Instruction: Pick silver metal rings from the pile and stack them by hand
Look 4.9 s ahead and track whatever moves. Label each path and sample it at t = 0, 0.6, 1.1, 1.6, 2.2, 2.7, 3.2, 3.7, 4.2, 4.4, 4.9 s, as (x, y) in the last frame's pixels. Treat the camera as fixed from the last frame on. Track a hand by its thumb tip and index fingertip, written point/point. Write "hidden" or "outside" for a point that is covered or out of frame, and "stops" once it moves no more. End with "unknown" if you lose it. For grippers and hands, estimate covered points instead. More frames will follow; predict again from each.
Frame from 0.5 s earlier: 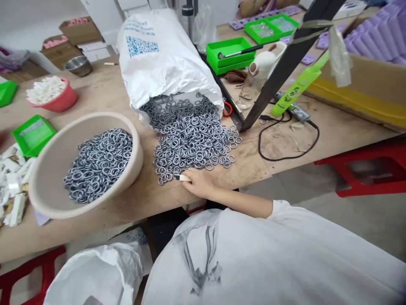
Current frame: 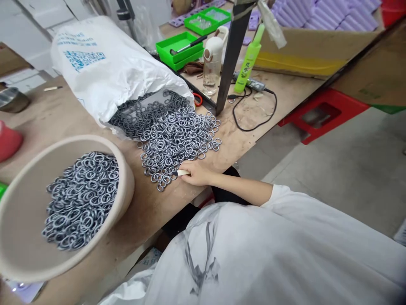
small white-handled trimming knife: (181, 173) (195, 161) (213, 144) (203, 161) (187, 189) (182, 188) (179, 173) (181, 185) (183, 184) (184, 186) (185, 193)
bunch of silver rings: hidden hidden hidden (191, 184) (181, 186) (177, 188) (166, 200) (177, 194) (177, 191) (180, 191) (178, 200)
right hand: (182, 175)/(181, 176) (192, 161)/(192, 161) (205, 148)/(206, 149) unknown

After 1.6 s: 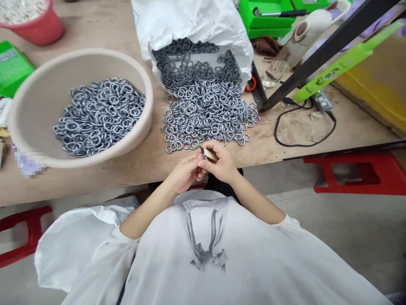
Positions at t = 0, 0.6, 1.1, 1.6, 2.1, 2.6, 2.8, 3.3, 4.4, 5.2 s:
small white-handled trimming knife: (223, 145) (196, 160) (191, 158) (192, 144) (193, 154) (195, 155) (195, 156) (194, 163) (190, 145) (197, 151)
bunch of silver rings: (202, 158) (191, 156) (187, 155) (170, 160) (184, 160) (186, 157) (189, 159) (184, 165) (163, 165) (182, 163)
left hand: (207, 156)/(203, 164) (191, 148)/(190, 167) (190, 153)/(183, 171) (177, 159)/(178, 151) (185, 152)/(187, 165) (185, 153)/(188, 165) (189, 156)/(191, 165) (183, 155)/(184, 170) (163, 153)/(164, 164) (182, 155)/(185, 167)

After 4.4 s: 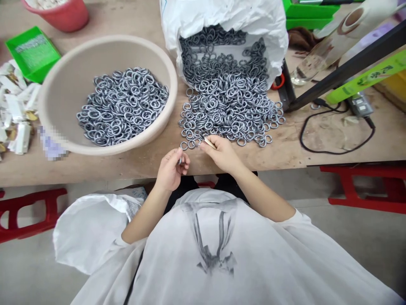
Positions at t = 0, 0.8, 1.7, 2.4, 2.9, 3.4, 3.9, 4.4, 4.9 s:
small white-handled trimming knife: (209, 142) (219, 149) (206, 146) (211, 146) (212, 152) (207, 144) (197, 143) (210, 155) (204, 165)
bunch of silver rings: (181, 160) (201, 160) (192, 170) (198, 163) (200, 162) (202, 179) (169, 172) (197, 169) (197, 164)
left hand: (183, 148)/(181, 159) (202, 151)/(202, 165) (193, 163)/(194, 176) (201, 148)/(205, 161) (206, 152)/(200, 164) (202, 167)/(197, 179) (174, 157)/(177, 163) (206, 155)/(200, 165) (200, 153)/(196, 165)
right hand: (198, 143)/(202, 149) (207, 153)/(208, 155) (199, 148)/(204, 154) (203, 147)/(204, 153) (210, 153)/(212, 162) (201, 147)/(210, 159) (187, 146)/(190, 151) (198, 161)/(202, 158) (198, 170)/(212, 174)

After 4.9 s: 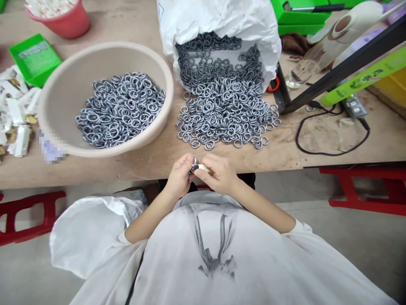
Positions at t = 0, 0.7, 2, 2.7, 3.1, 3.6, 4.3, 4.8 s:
small white-handled trimming knife: (200, 167) (196, 142) (201, 164) (202, 146) (204, 144) (205, 153) (199, 161) (212, 147)
bunch of silver rings: (193, 166) (172, 171) (192, 168) (184, 170) (180, 168) (194, 172) (191, 170) (183, 167)
left hand: (196, 154)/(192, 166) (176, 157)/(173, 166) (195, 152)/(194, 166) (187, 157)/(189, 170) (185, 154)/(188, 159) (202, 155)/(199, 164) (200, 158)/(194, 168) (189, 158)/(190, 154)
right hand: (194, 172)/(208, 176) (195, 144)/(197, 143) (197, 166)/(204, 169) (196, 148)/(201, 149) (192, 146)/(196, 154) (192, 162)/(198, 155) (196, 160)/(206, 170) (208, 149)/(210, 148)

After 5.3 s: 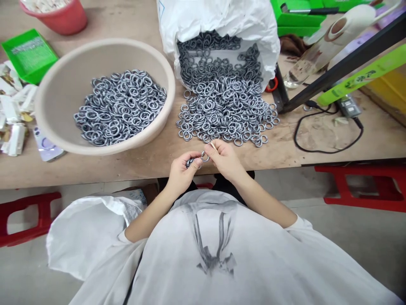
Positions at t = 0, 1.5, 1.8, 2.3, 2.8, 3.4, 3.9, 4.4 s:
small white-handled trimming knife: (213, 147) (217, 145) (217, 144) (213, 153) (203, 160) (207, 138) (198, 134) (208, 142)
bunch of silver rings: (190, 162) (122, 128) hidden hidden hidden hidden hidden hidden
bunch of silver rings: hidden hidden hidden (199, 155) (197, 155) (192, 169) (175, 154) (197, 153)
left hand: (203, 158)/(203, 156) (136, 119)/(137, 123) (136, 116)/(137, 114) (201, 151)/(199, 164) (202, 151)/(195, 165) (194, 163)/(190, 179) (182, 155)/(183, 150) (201, 150)/(201, 162)
right hand: (204, 145)/(208, 154) (208, 148)/(212, 147) (210, 145)/(210, 148) (203, 155)/(202, 148) (198, 165)/(208, 170) (201, 140)/(207, 150) (189, 137)/(195, 141) (201, 141)/(203, 152)

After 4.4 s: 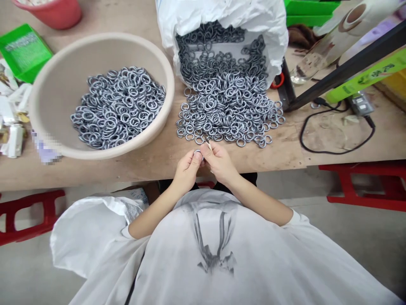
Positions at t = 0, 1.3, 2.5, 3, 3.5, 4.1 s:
small white-handled trimming knife: (209, 144) (195, 137) (199, 160) (199, 145) (204, 141) (200, 163)
bunch of silver rings: (197, 156) (188, 168) (192, 164) (190, 173) (179, 168) (195, 163)
left hand: (201, 153)/(202, 164) (190, 162)/(197, 174) (194, 150)/(193, 165) (193, 161)/(191, 175) (182, 156)/(185, 155) (196, 148)/(193, 163)
right hand: (201, 144)/(204, 154) (189, 143)/(193, 139) (196, 161)/(202, 165) (198, 147)/(206, 160) (194, 144)/(198, 149) (199, 165)/(205, 171)

